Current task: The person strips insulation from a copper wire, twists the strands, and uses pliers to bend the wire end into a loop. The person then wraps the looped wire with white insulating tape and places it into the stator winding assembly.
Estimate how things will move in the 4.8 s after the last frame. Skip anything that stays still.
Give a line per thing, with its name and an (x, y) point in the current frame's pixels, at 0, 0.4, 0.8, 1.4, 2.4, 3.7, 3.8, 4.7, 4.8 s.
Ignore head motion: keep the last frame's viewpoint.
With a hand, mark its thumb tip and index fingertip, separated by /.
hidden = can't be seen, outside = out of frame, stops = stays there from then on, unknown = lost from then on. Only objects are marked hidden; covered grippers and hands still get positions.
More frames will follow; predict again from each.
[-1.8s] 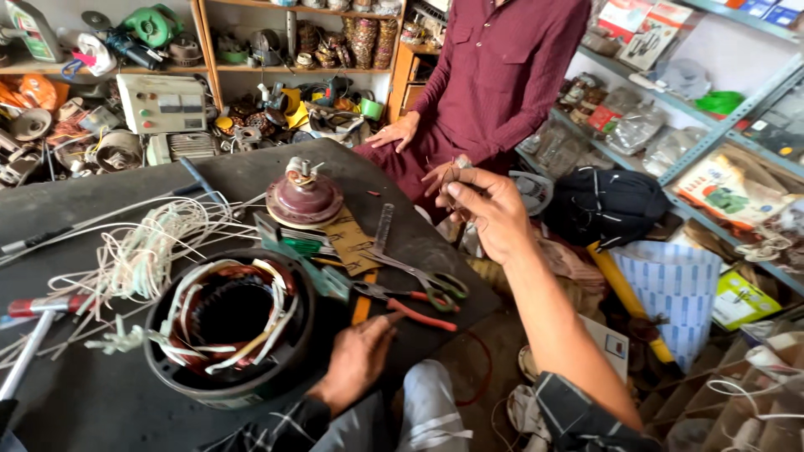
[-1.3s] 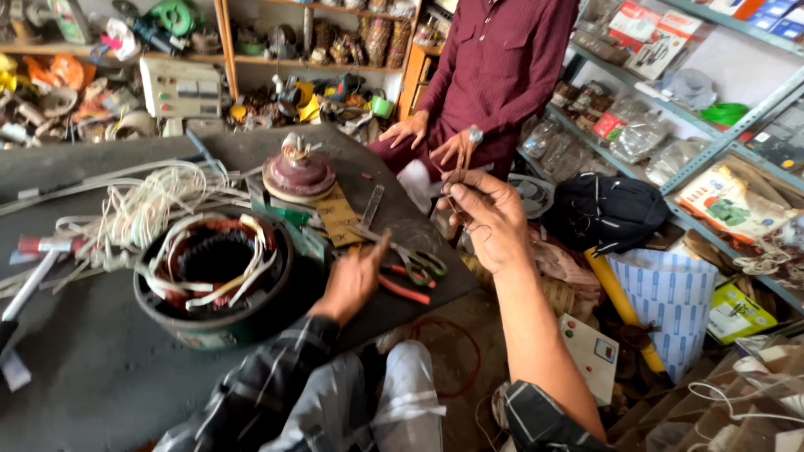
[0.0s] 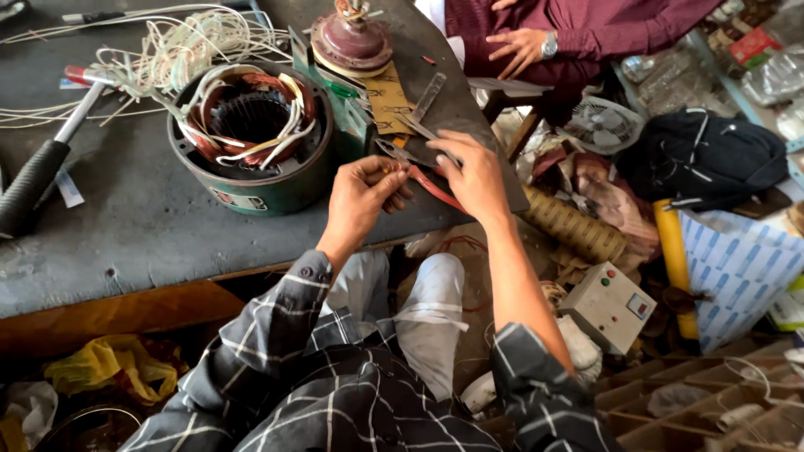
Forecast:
short copper wire strand: (400, 163) (403, 187) (406, 211) (401, 230) (393, 259) (391, 288) (387, 296) (383, 308) (384, 307)
left hand: (403, 172)/(407, 170) (401, 202)/(376, 136) (417, 227)/(415, 195) (391, 212)/(397, 234) (376, 260)/(389, 293) (383, 305)/(386, 260) (387, 310)/(391, 278) (378, 315)/(374, 312) (378, 314)/(373, 314)
right hand: (441, 157)/(430, 138) (402, 190)/(402, 172) (410, 204)/(413, 199) (413, 237)/(410, 229) (405, 255)/(400, 253) (399, 294)/(402, 285) (397, 297)/(398, 288) (392, 311)/(390, 299) (391, 310)/(391, 298)

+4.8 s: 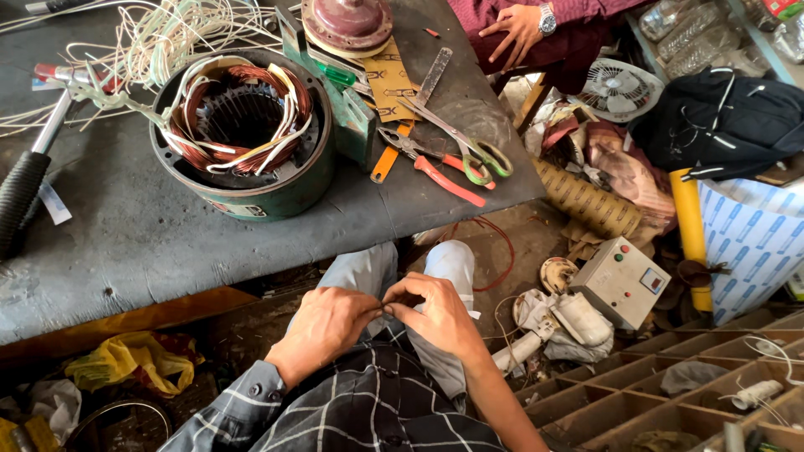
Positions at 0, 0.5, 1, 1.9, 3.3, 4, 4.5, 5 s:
thin copper wire: hidden hidden hidden hidden hidden (467, 100) (390, 182) (367, 211)
short copper wire strand: (383, 306) (381, 300) (396, 293) (387, 289) (240, 230) (185, 197) (132, 166) (132, 166)
left hand: (378, 314)/(372, 313) (360, 318)/(369, 304) (376, 297)/(384, 290) (378, 303)/(381, 293) (219, 251)/(215, 226) (131, 217)/(95, 188) (353, 233)/(323, 165) (360, 237)/(345, 173)
right hand: (390, 310)/(390, 298) (384, 304)/(387, 293) (421, 290)/(419, 266) (398, 283)/(397, 276) (461, 133)/(455, 125) (459, 134)/(460, 107) (411, 206)/(407, 157) (386, 245)/(387, 184)

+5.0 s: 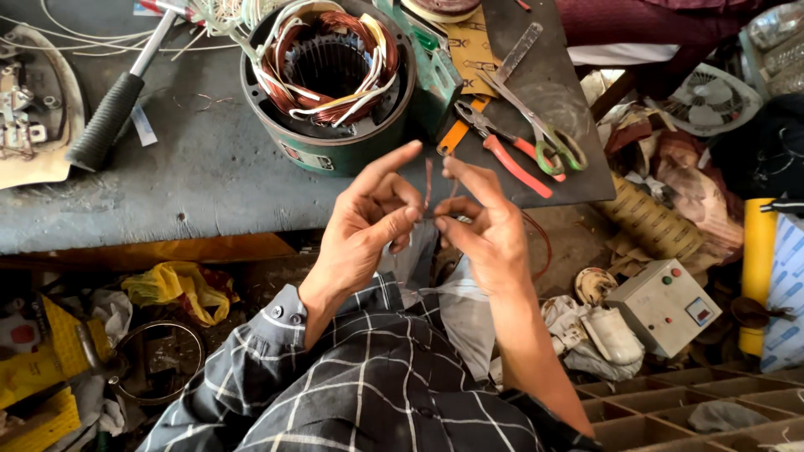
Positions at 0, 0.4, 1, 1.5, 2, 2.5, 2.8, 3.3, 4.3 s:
thin copper wire: (427, 188) (438, 192) (456, 209) (448, 227) (442, 231) (457, 251) hidden hidden (422, 276)
left hand: (418, 214)/(413, 146) (423, 215)/(410, 151) (432, 237)/(430, 173) (428, 238)/(430, 169) (433, 240)/(423, 175) (441, 264)/(441, 207) (442, 281)/(446, 227) (432, 282)/(427, 278) (399, 288)/(402, 282)
right hand: (438, 227)/(451, 164) (442, 245)/(472, 194) (502, 145)/(510, 118) (463, 232)/(467, 221) (448, 234)/(467, 190) (500, 247)/(469, 240) (480, 259)/(465, 244) (457, 279)/(459, 263) (436, 257)/(425, 259)

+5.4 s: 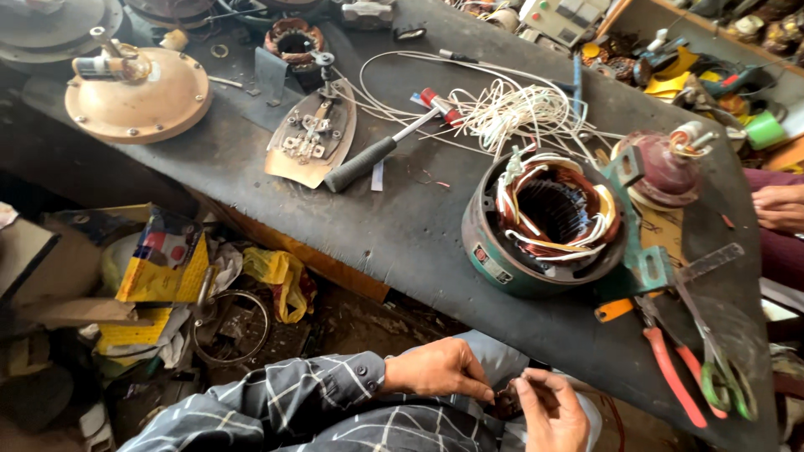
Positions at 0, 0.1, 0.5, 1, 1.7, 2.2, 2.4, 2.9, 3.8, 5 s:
thin copper wire: (505, 394) (506, 391) (514, 390) (498, 400) (503, 410) (514, 393) (520, 394) (518, 399) (495, 397) (598, 349)
left hand: (486, 398)/(486, 396) (488, 395)/(489, 394) (500, 384)/(503, 397) (487, 398)/(490, 411) (486, 419)/(489, 430) (487, 409)/(488, 413) (492, 408)/(490, 405) (493, 406)/(494, 408) (474, 388)/(487, 398) (468, 346)/(488, 344)
right hand: (520, 382)/(527, 371) (520, 382)/(533, 373) (527, 380)/(538, 357) (520, 399)/(519, 375) (516, 375)/(509, 372) (545, 383)/(540, 365) (545, 380)/(542, 360) (537, 410)/(548, 399) (515, 396)/(520, 386) (705, 411)/(725, 409)

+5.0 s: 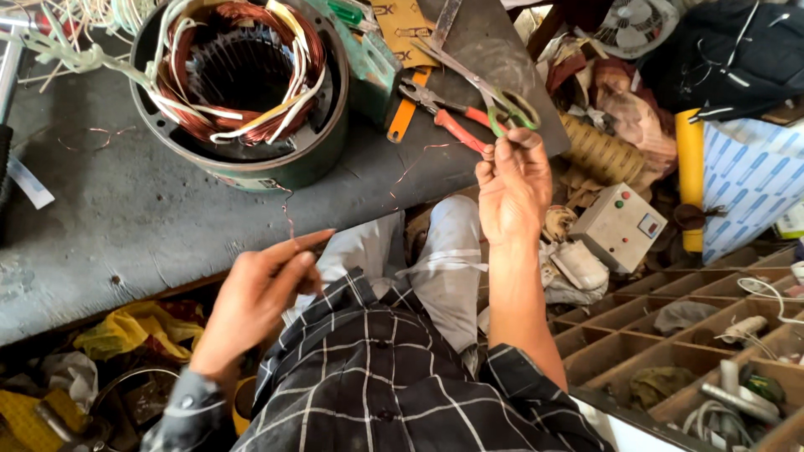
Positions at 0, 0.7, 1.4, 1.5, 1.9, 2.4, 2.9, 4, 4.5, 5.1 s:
thin copper wire: (415, 163) (407, 153) (389, 213) (388, 216) hidden hidden hidden hidden (402, 288) (408, 256)
short copper wire strand: (289, 216) (209, 199) (116, 179) stops
left hand: (308, 260)/(328, 239) (154, 197)/(110, 145) (378, 216)/(388, 208) (377, 227)/(384, 219) (367, 248)/(353, 251) (376, 256)/(370, 251) (375, 267)/(375, 262) (370, 308)/(369, 300) (375, 309)/(380, 304) (373, 292)/(383, 278)
right hand: (506, 149)/(516, 136) (495, 135)/(506, 123) (402, 231)/(404, 214) (399, 234)/(400, 218) (405, 264)/(399, 246) (399, 258)/(396, 249) (409, 266)/(414, 259) (414, 321)/(416, 316) (437, 286)/(439, 283) (444, 240)/(445, 235)

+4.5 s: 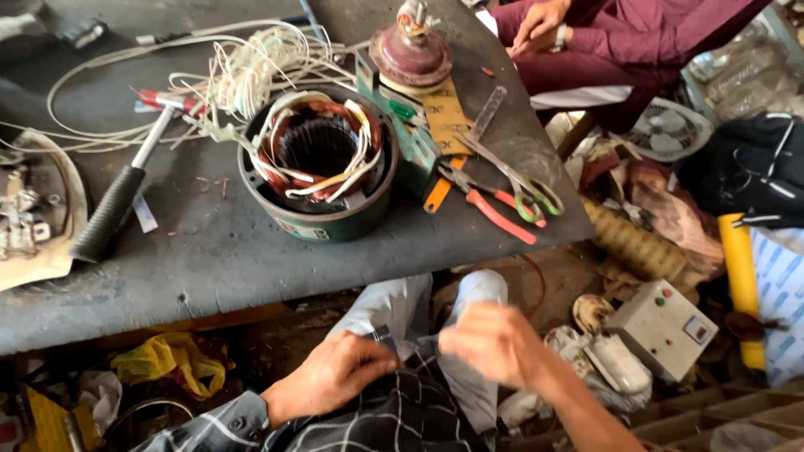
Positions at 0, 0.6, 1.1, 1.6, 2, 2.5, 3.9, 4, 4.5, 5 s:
thin copper wire: (421, 349) (430, 317) (429, 322) (413, 357) (416, 372) (444, 339) (423, 348) (436, 326) (447, 332) (446, 330)
left hand: (392, 366)/(397, 363) (392, 348)/(403, 336) (404, 332)/(418, 329) (395, 343)/(394, 342) (397, 363)/(400, 358) (398, 357)/(406, 344) (410, 357)/(417, 370) (404, 352)/(412, 366) stops
right hand: (455, 353)/(457, 349) (466, 307)/(467, 302) (446, 325)/(436, 310) (434, 372)/(429, 370) (442, 385)/(438, 383) (479, 338)/(479, 333) (434, 346)/(433, 328) (468, 351)/(485, 310) (732, 341)/(795, 316) (735, 334)/(795, 300)

